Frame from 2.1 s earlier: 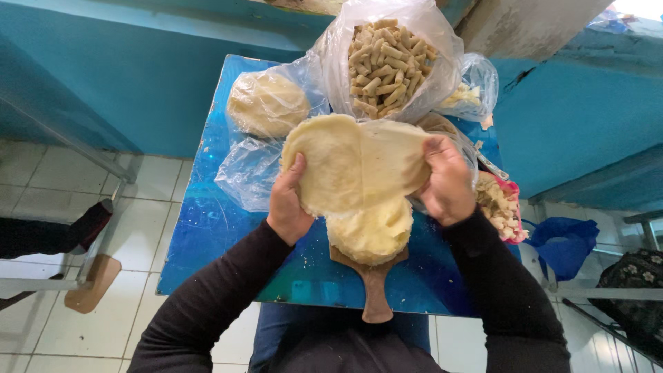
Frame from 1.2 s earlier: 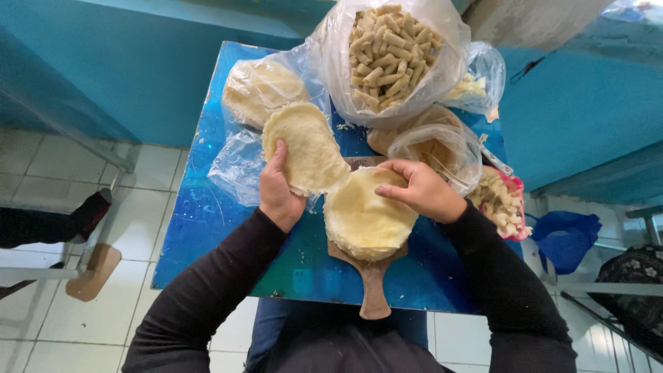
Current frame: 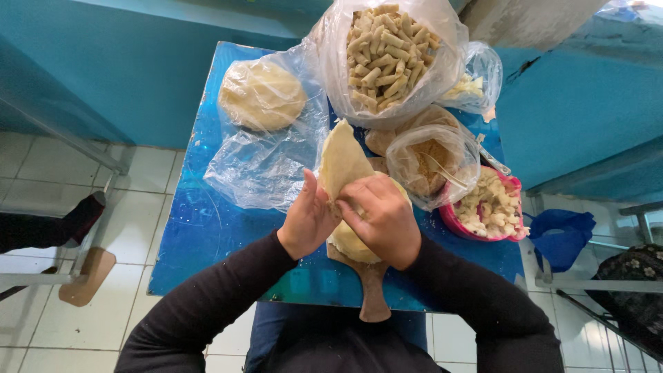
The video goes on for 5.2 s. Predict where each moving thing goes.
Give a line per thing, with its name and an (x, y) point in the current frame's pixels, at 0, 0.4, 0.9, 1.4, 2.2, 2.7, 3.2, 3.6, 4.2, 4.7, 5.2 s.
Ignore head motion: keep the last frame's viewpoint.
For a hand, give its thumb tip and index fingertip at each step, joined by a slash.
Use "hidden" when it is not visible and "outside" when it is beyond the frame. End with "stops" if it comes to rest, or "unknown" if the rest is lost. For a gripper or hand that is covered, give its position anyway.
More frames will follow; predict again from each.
thin bunch of round pastry wrappers: (342, 166) (342, 167) (345, 164) (349, 168) (362, 171) (353, 171) (333, 161) (304, 143) (285, 141) (299, 145) (299, 179)
round pastry wrapper: hidden hidden hidden hidden hidden hidden (364, 154) (389, 147) (371, 213) stops
left hand: (305, 169)/(354, 164) (305, 181)/(351, 173) (338, 198)/(346, 168) (348, 196)/(357, 178) (346, 202)/(358, 197) (346, 202)/(354, 181) (295, 161)/(319, 152) (266, 148)/(289, 130) (253, 145)/(274, 125) (265, 145)/(289, 128) (260, 195)/(286, 163)
right hand: (342, 207)/(343, 196) (345, 209)/(346, 198) (357, 199)/(354, 193) (360, 189)/(357, 182) (360, 207)/(361, 195) (356, 195)/(361, 176) (396, 153)/(388, 155) (444, 136)/(426, 130) (396, 191)/(383, 179) (377, 201)/(370, 179) (383, 196)/(382, 166)

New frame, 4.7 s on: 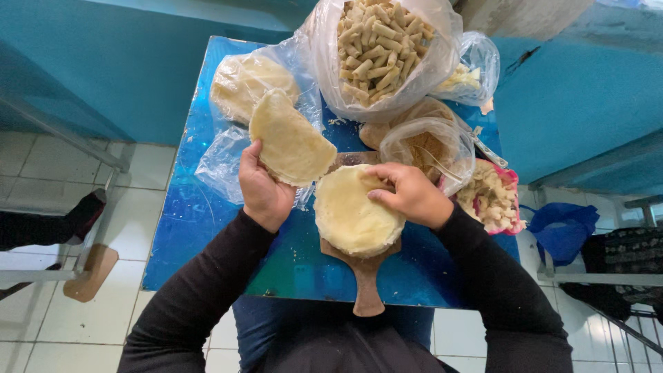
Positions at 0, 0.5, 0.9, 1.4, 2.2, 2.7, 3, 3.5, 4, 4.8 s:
thin bunch of round pastry wrappers: (290, 140) (288, 174) (291, 186) (297, 188) (357, 210) (357, 223) (320, 234) (254, 221) (272, 221) (282, 223)
round pastry wrapper: hidden hidden hidden hidden hidden (379, 201) (383, 188) (369, 198) (360, 204) (360, 206)
left hand: (256, 140)/(280, 122) (249, 191)/(275, 158) (252, 205)/(275, 172) (260, 211)/(285, 178) (343, 236)/(343, 192) (325, 249)/(341, 215) (280, 252)/(301, 215) (238, 247)/(241, 208) (253, 246)/(256, 207) (263, 248)/(267, 206)
right hand: (371, 196)/(363, 173) (375, 190)/(374, 160) (358, 232)/(357, 222) (359, 233)/(354, 224) (384, 175)/(382, 175) (386, 171)/(388, 173) (413, 145)/(410, 149) (386, 173)/(382, 150) (383, 200)/(375, 166) (366, 241)/(371, 234)

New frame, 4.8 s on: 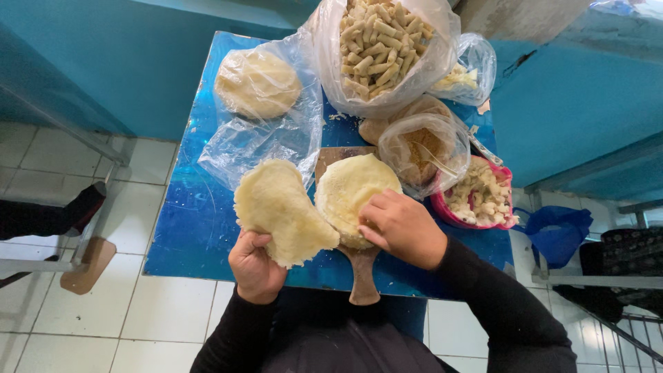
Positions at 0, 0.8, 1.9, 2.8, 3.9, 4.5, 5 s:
thin bunch of round pastry wrappers: (282, 212) (275, 211) (332, 188) (331, 186) (325, 222) (252, 225) (254, 214)
round pastry wrapper: hidden hidden hidden hidden (354, 192) (439, 153) (359, 202)
left hand: (263, 236)/(268, 196) (257, 234)/(262, 196) (336, 237)/(324, 180) (330, 222)/(332, 189) (286, 232)/(314, 206) (217, 230)/(233, 201) (218, 224)/(234, 194)
right hand: (363, 231)/(368, 223) (363, 216)/(364, 211) (344, 240)/(345, 224) (342, 225)/(344, 197) (397, 154)/(381, 160) (463, 121)/(447, 120) (370, 190)/(362, 172)

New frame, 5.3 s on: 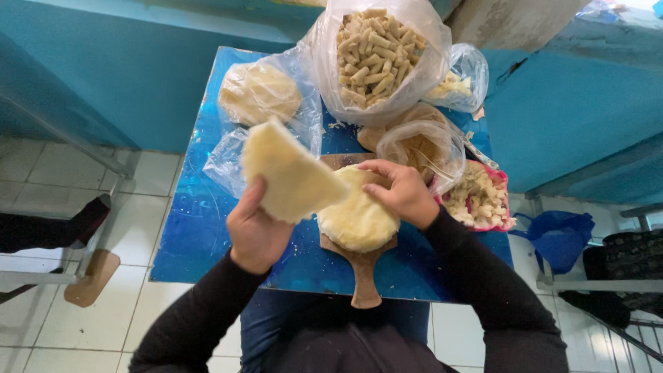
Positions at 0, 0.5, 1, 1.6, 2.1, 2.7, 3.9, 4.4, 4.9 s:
thin bunch of round pastry wrappers: (287, 172) (336, 159) (340, 163) (353, 170) (337, 171) (285, 142) (312, 150) (324, 151) (335, 151)
round pastry wrapper: hidden hidden hidden hidden (404, 139) (396, 161) (358, 202) (355, 205) (355, 211)
left hand: (257, 179)/(278, 155) (308, 162)/(342, 154) (322, 185)/(339, 158) (345, 195)/(357, 179) (310, 158)/(324, 148) (265, 128)/(283, 119) (294, 144)/(310, 134) (303, 149)/(324, 139) (324, 168)/(340, 153)
right hand: (368, 187)/(364, 164) (345, 201)/(347, 191) (351, 200)/(351, 192) (370, 186)/(374, 174) (433, 118)/(443, 122) (420, 133)/(412, 132) (348, 232)/(352, 225) (339, 224)/(342, 213) (353, 167)/(350, 163)

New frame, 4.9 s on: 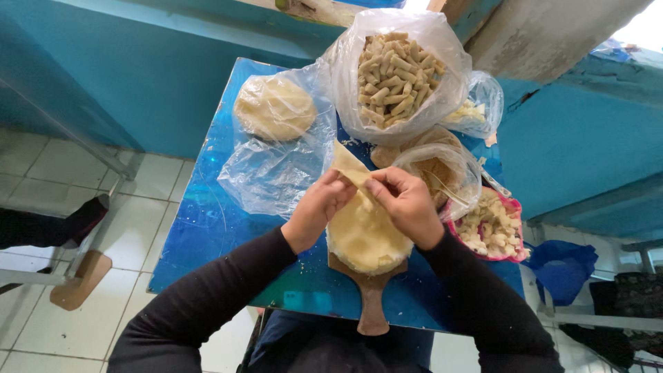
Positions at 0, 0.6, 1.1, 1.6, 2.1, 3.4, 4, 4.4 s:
thin bunch of round pastry wrappers: (350, 169) (355, 174) (356, 182) (355, 179) (355, 182) (354, 180) (355, 182) (358, 204)
left hand: (338, 185)/(355, 171) (351, 208)/(355, 173) (348, 200)/(351, 169) (349, 192)/(351, 171) (352, 196)/(354, 186) (350, 194)/(346, 190) (352, 192)/(352, 189) (338, 187)/(343, 191)
right hand: (369, 186)/(365, 182) (361, 197)/(360, 191) (367, 190)/(367, 185) (363, 196)/(357, 190) (359, 197)/(362, 188) (368, 196)/(363, 184) (357, 197)/(362, 189) (398, 171)/(396, 175)

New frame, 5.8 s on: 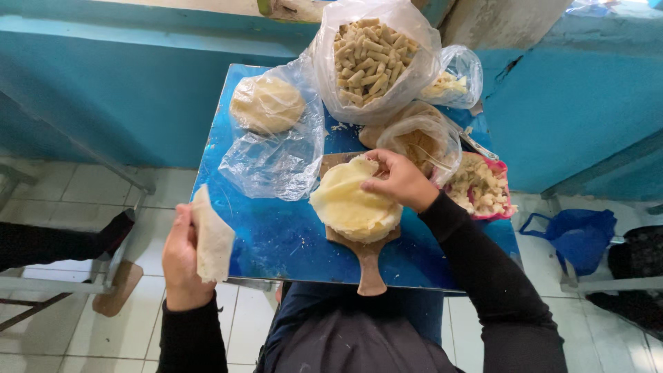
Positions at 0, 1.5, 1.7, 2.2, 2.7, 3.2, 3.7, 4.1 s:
stack of wrappers in clear plastic bag: (266, 105) (266, 105) (269, 106) (270, 107) (269, 106) (269, 105) (266, 109) (302, 145)
left hand: (179, 209)/(208, 200) (277, 182)/(279, 159) (268, 162)/(272, 164) (270, 154)/(273, 146) (280, 118)/(280, 114) (305, 97)/(299, 78) (221, 96)/(241, 81) (258, 141)/(289, 133)
right hand: (364, 185)/(361, 161) (383, 166)/(392, 158) (382, 166)/(390, 157) (381, 165)/(389, 157) (380, 166)/(387, 159) (380, 166)/(386, 159) (375, 159)/(377, 154) (341, 122)/(323, 130)

